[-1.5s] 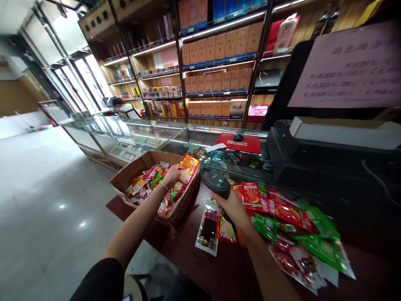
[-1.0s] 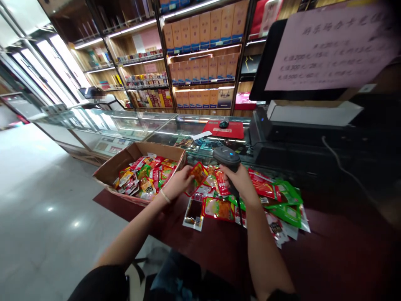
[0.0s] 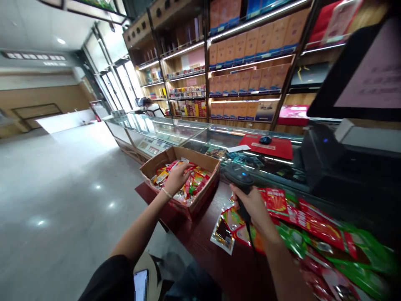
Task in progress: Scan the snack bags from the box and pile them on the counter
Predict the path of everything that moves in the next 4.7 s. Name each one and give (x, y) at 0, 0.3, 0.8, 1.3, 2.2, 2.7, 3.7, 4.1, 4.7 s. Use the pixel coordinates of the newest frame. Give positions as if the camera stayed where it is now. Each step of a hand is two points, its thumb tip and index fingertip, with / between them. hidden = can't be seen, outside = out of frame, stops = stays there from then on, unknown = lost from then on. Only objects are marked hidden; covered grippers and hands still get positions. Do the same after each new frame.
black barcode scanner: (239, 177) (202, 171) (191, 169) (193, 170) (211, 179) (272, 186) (283, 187) (228, 172) (196, 167)
small yellow snack packet: hidden hidden hidden (170, 168) (185, 168) (229, 190) (242, 203) stops
left hand: (192, 171)/(195, 167) (167, 166)/(167, 161) (166, 178)/(166, 171) (171, 165)/(172, 165) (184, 166)/(183, 165) (225, 186)/(228, 186) (242, 194)/(247, 186) (189, 169)/(192, 165) (170, 172)/(171, 169)
right hand: (230, 185)/(234, 191) (195, 178)/(200, 179) (186, 176)/(192, 178) (188, 177)/(193, 179) (207, 186)/(210, 184) (263, 191)/(266, 199) (272, 193)/(273, 203) (220, 179)/(224, 183) (191, 173)/(196, 176)

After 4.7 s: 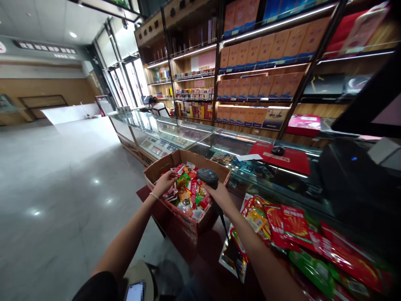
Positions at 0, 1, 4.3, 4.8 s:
black barcode scanner: (208, 178) (208, 179) (357, 217) (346, 212)
green and gold snack bag: hidden (185, 180) (254, 217) (260, 229)
left hand: (177, 179)/(178, 175) (182, 189)/(182, 180) (258, 209)/(255, 202) unknown
right hand: (202, 184)/(207, 187) (202, 186)/(207, 189) (340, 223)/(336, 228) (330, 219)/(329, 228)

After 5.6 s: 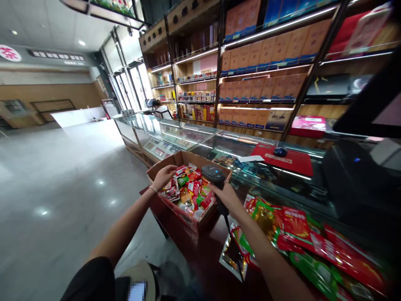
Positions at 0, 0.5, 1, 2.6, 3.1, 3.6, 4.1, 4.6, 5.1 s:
black barcode scanner: (214, 176) (203, 180) (205, 180) (236, 195) (297, 219) (392, 268) (373, 256) (258, 198) (211, 178)
red-edged orange snack bag: hidden hidden (178, 178) (201, 179) (239, 194) (286, 222) stops
left hand: (177, 173)/(178, 169) (171, 180)/(170, 178) (176, 184)/(175, 178) (200, 181)/(196, 181) (232, 195)/(233, 191) (279, 218)/(278, 206) (277, 216)/(283, 208) (212, 180)/(213, 176) (181, 175)/(181, 173)
right hand: (207, 185)/(212, 186) (199, 188)/(204, 188) (201, 187)/(205, 189) (229, 202)/(235, 205) (287, 226)/(292, 236) (368, 267)/(371, 285) (353, 257)/(355, 275) (249, 206)/(252, 213) (204, 185)/(209, 187)

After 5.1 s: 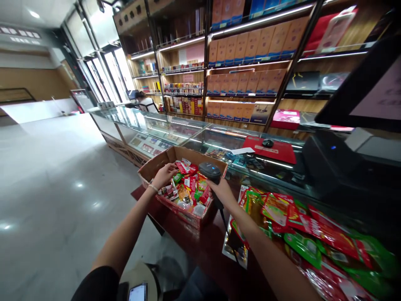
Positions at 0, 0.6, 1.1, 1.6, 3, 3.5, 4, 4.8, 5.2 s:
black barcode scanner: (211, 173) (208, 173) (209, 174) (234, 180) (291, 193) (320, 198) (266, 188) (207, 174) (208, 174)
small yellow snack packet: (183, 193) (185, 196) (181, 170) (193, 167) (232, 183) (227, 203) stops
left hand: (177, 172)/(177, 170) (182, 204)/(185, 191) (183, 173)/(181, 172) (191, 155)/(198, 155) (243, 178)/(242, 179) (242, 190)/(246, 186) (210, 169)/(213, 166) (182, 196)/(187, 186) (185, 182)/(184, 179)
right hand: (204, 181)/(209, 182) (203, 180)/(207, 182) (204, 181)/(208, 182) (226, 185)/(227, 192) (283, 202)/(286, 204) (311, 207)/(310, 212) (258, 197)/(259, 203) (204, 183)/(206, 184) (204, 182)/(207, 183)

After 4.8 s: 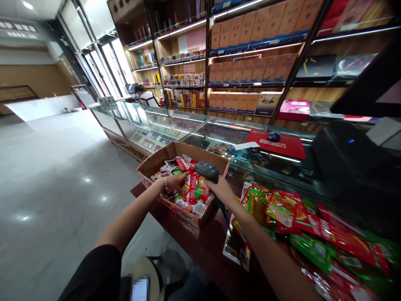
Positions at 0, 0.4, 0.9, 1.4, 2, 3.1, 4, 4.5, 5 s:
black barcode scanner: (207, 172) (208, 172) (207, 172) (237, 175) (296, 196) (268, 187) (206, 167) (206, 166) (209, 167)
red-edged orange snack bag: (184, 191) (182, 186) (182, 188) (206, 164) (240, 179) (228, 211) stops
left hand: (182, 194)/(186, 183) (184, 180)/(184, 176) (183, 181)/(181, 178) (200, 164)/(199, 159) (239, 171)/(237, 170) (219, 168)/(222, 165) (180, 161)/(184, 158) (183, 166)/(182, 160) unknown
right hand: (203, 182)/(206, 182) (204, 181)/(207, 181) (203, 181)/(207, 181) (230, 185)/(235, 185) (288, 210)/(290, 211) (259, 197)/(265, 206) (202, 174)/(207, 177) (202, 174)/(207, 179) (205, 175)/(209, 176)

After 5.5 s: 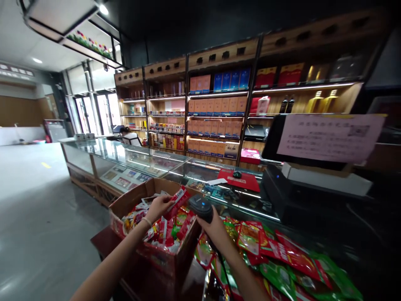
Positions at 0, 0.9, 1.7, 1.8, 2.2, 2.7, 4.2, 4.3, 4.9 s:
black barcode scanner: (201, 207) (305, 217) (307, 218) (285, 215) (217, 204) (207, 204) (272, 220) (292, 231) (362, 266)
long red snack packet: (178, 200) (254, 228) (272, 243) stops
long red snack packet: (164, 231) (164, 231) (164, 231) (164, 231) (164, 231) (169, 225) (233, 211) (247, 218) (286, 241)
left hand: (174, 201)/(176, 200) (249, 223)/(245, 216) (220, 202)/(219, 202) (201, 201)/(199, 202) (169, 216)/(165, 215) (167, 228)/(163, 224) (227, 209)/(227, 205) (241, 215)/(241, 211) (278, 234)/(277, 235)
right hand: (197, 216)/(201, 211) (296, 225)/(299, 229) (300, 224)/(302, 230) unknown

